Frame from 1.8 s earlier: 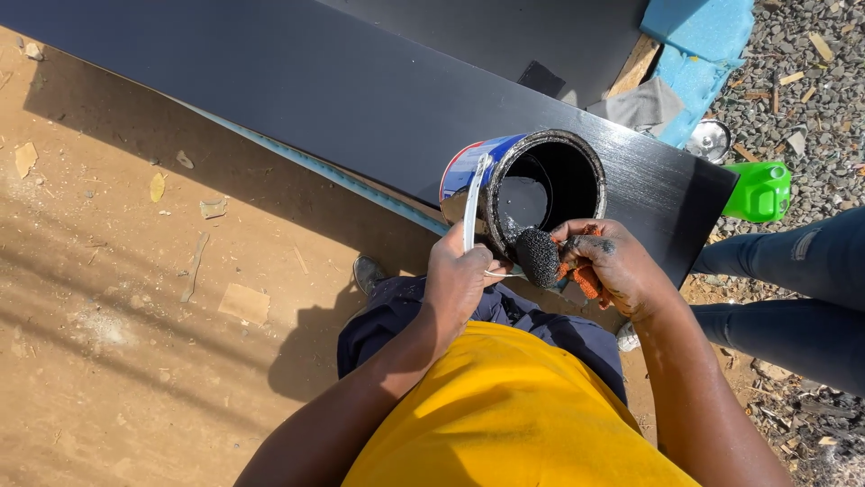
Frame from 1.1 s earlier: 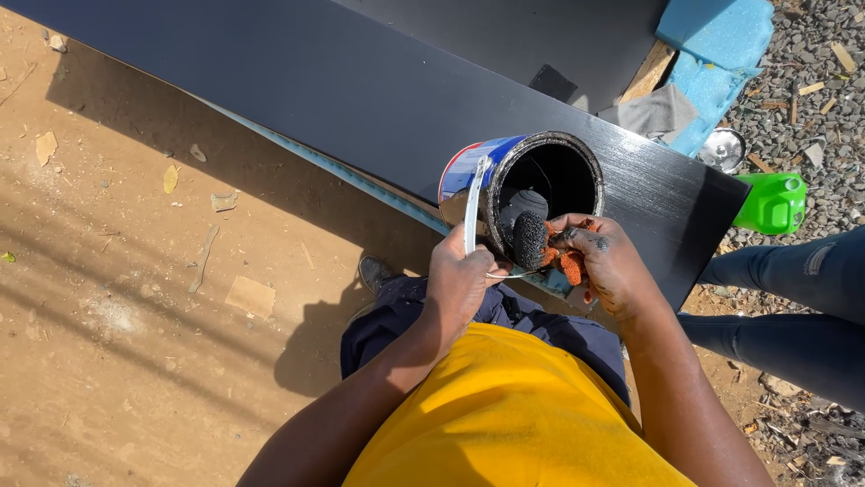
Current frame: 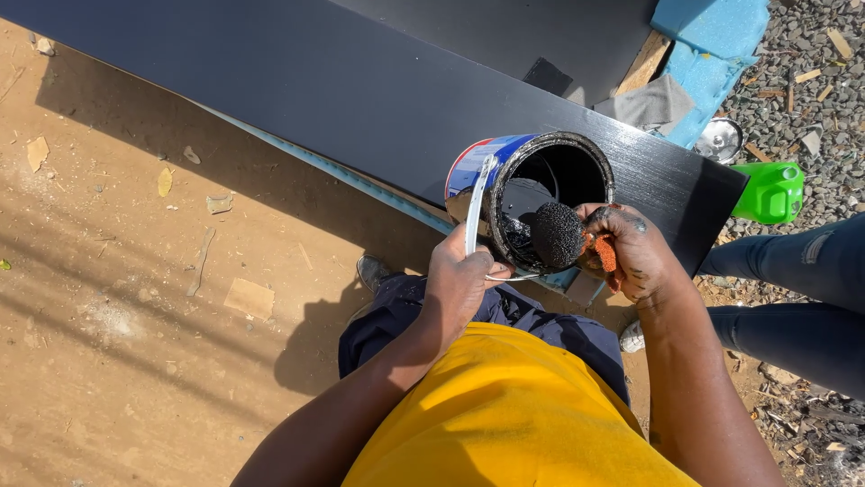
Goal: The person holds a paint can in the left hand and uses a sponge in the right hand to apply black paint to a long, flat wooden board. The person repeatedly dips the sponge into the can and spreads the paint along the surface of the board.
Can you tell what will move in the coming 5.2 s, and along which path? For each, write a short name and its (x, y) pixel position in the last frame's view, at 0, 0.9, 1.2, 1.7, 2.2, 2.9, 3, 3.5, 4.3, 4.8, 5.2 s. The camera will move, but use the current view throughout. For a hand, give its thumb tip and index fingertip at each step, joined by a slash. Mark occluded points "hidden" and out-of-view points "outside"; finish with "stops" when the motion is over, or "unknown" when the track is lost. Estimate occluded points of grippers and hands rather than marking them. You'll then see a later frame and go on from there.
blue can of black paint: (534, 200) (538, 209) (538, 210) (539, 211) stops
black and orange sponge: (566, 238) (557, 236) (561, 223) (580, 235) (580, 238) (545, 219) (545, 214) (539, 214) (550, 253) (546, 236) (578, 248)
left hand: (488, 257)/(468, 216) (489, 266)/(475, 224) (490, 266)/(476, 223) (492, 267)/(478, 223) (494, 269)/(481, 224) (500, 271)/(484, 229) (501, 272)/(488, 229) (503, 271)/(489, 227) (504, 266)/(487, 224) stops
right hand: (581, 224)/(571, 222) (574, 228)/(564, 216) (582, 223)/(575, 210) (591, 231)/(575, 205) (591, 228)/(570, 206) (549, 221)/(546, 211) (549, 219)/(546, 207) (543, 219)/(540, 210) (545, 233)/(542, 231) (547, 229)/(549, 227) (588, 228)/(578, 219)

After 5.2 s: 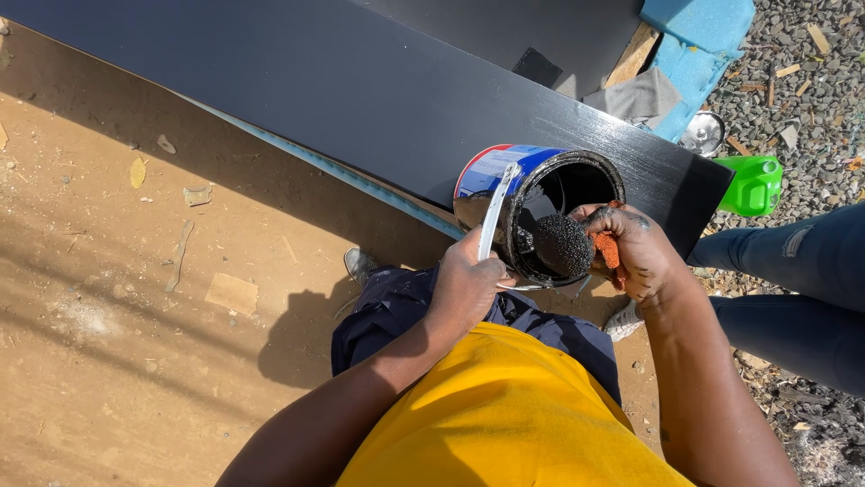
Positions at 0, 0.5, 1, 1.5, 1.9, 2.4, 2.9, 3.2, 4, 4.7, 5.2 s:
blue can of black paint: (541, 212) (545, 211) (547, 209) (551, 205) (553, 194) (549, 178) (562, 164) (577, 159) (614, 178) (591, 190) (576, 195)
black and orange sponge: (573, 248) (558, 229) (566, 236) (561, 245) (559, 227) (576, 219) (600, 234) (632, 216) (717, 205) (686, 239) (665, 241)
left hand: (499, 263)/(484, 221) (501, 262)/(489, 218) (502, 259)/(494, 215) (507, 254)/(488, 216) (512, 244)/(488, 204) (504, 228)/(486, 192) (514, 212)/(499, 171) (524, 205)/(506, 168) (554, 217)/(545, 186) (536, 229)/(519, 196) (518, 244)/(515, 200)
right hand: (584, 228)/(574, 218) (576, 231)/(560, 213) (585, 238)/(573, 225) (571, 239)/(555, 221) (578, 224)/(565, 207) (595, 221)/(579, 208) (621, 226)/(611, 213) (659, 211)/(649, 199) (736, 194)/(725, 202) (701, 223)/(697, 240) (678, 232)/(679, 238)

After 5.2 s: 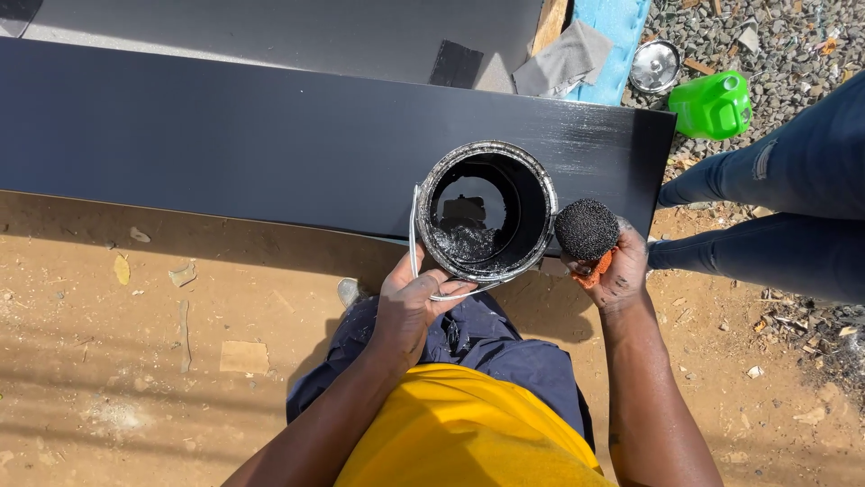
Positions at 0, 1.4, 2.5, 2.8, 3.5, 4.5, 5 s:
blue can of black paint: (485, 212) (452, 223) (462, 218) (474, 210) (520, 183) (518, 180) (474, 185)
black and orange sponge: (588, 235) (560, 232) (571, 228) (590, 209) (617, 191) (685, 114) (552, 101)
left hand: (436, 282)/(429, 232) (417, 297)/(397, 252) (424, 288)/(405, 247) (434, 277)/(412, 235) (476, 239)/(455, 205) (470, 234)/(457, 197) (435, 239)/(418, 206)
right hand: (597, 223)/(602, 228) (574, 208)/(574, 216) (585, 211)/(582, 205) (597, 201)/(598, 196) (641, 185)/(635, 181) (681, 112)/(697, 101) (549, 100)/(554, 100)

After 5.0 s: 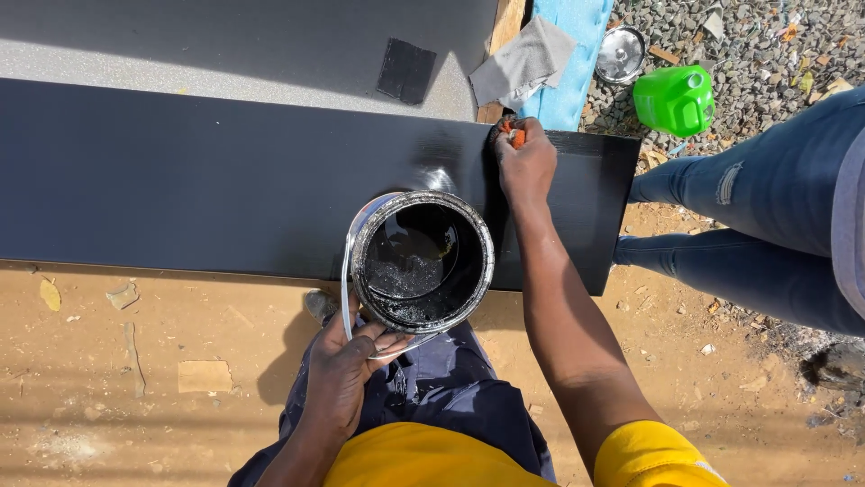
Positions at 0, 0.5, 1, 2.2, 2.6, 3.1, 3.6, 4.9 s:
blue can of black paint: (420, 261) (408, 257) (439, 258) (353, 293) (367, 303) (364, 341) (361, 349) (396, 355)
black and orange sponge: (508, 135) (506, 148) (663, 152) (448, 225) (402, 295) (397, 285) (405, 326) (421, 296)
left hand: (376, 337)/(359, 284) (364, 331)/(350, 282) (391, 322)/(379, 279) (316, 380)/(310, 320) (343, 380)/(324, 326) (346, 418)/(330, 351) (346, 422)/(330, 356) (372, 429)/(354, 355)
right hand: (505, 134)/(510, 133) (512, 165)/(514, 155) (663, 154)/(675, 149) (446, 225)/(455, 219) (400, 303)/(406, 276) (410, 293)/(397, 277) (407, 310)/(406, 314) (429, 314)/(430, 300)

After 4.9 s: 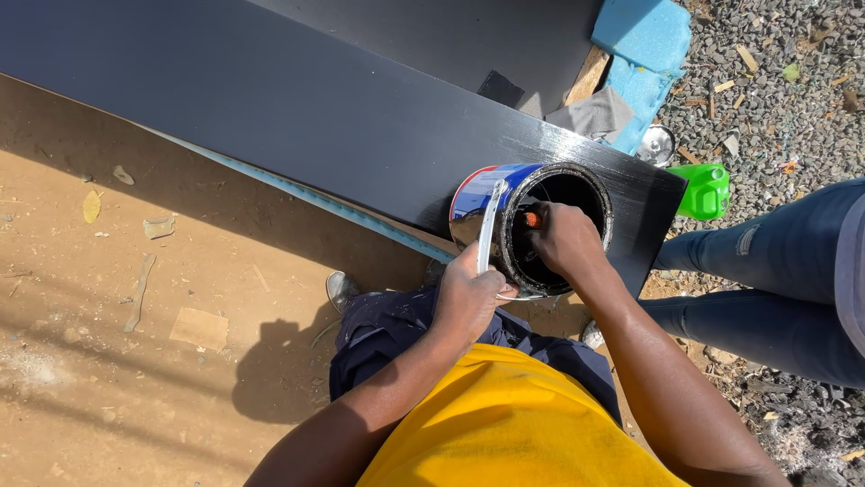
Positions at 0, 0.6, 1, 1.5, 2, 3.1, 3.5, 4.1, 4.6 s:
blue can of black paint: (532, 227) (546, 222) (551, 216) (558, 215) (566, 211) (562, 189) (579, 180) (623, 187) (584, 180)
black and orange sponge: (530, 219) (548, 246) (575, 246) (579, 248) (570, 251) (582, 253) (683, 228) (698, 186) (676, 168)
left hand: (502, 278)/(481, 236) (513, 271)/(496, 231) (520, 263)/(499, 225) (521, 260)/(503, 226) (528, 257)/(511, 216) (520, 235)/(499, 198) (527, 224)/(508, 192) (575, 211)/(552, 186) (542, 199)/(515, 185)
right hand: (535, 233)/(533, 227) (557, 233)/(552, 235) (588, 231)/(586, 227) (582, 233)/(582, 232) (588, 244)/(581, 235) (593, 243)/(578, 237) (689, 213)/(684, 204) (692, 190)/(701, 181) (674, 174)/(676, 168)

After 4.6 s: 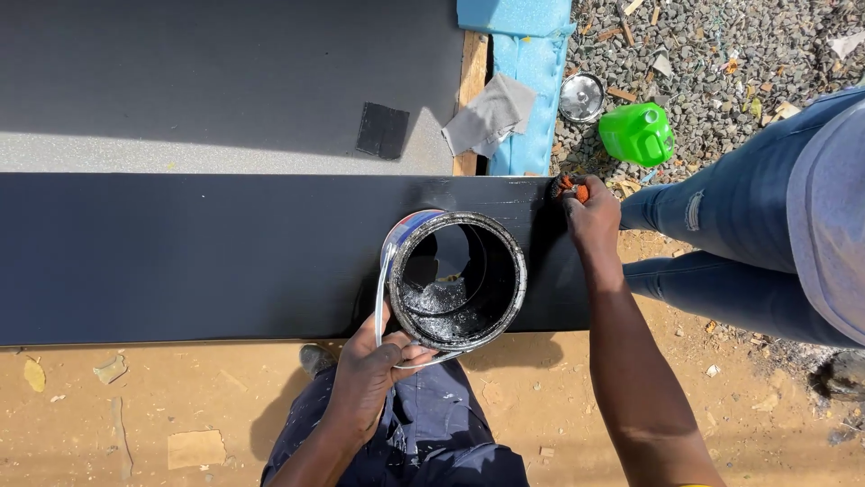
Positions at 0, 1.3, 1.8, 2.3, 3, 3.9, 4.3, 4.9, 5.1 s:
blue can of black paint: (454, 280) (275, 301) (135, 315) outside outside outside outside outside outside
black and orange sponge: (570, 191) (353, 193) (249, 194) (89, 192) outside outside outside outside outside
left hand: (403, 339)/(383, 306) (238, 386)/(236, 345) (80, 402)/(106, 361) outside outside outside outside outside outside
right hand: (571, 200)/(572, 189) (351, 201)/(361, 181) (247, 203)/(258, 185) (96, 202)/(98, 193) outside outside outside outside outside

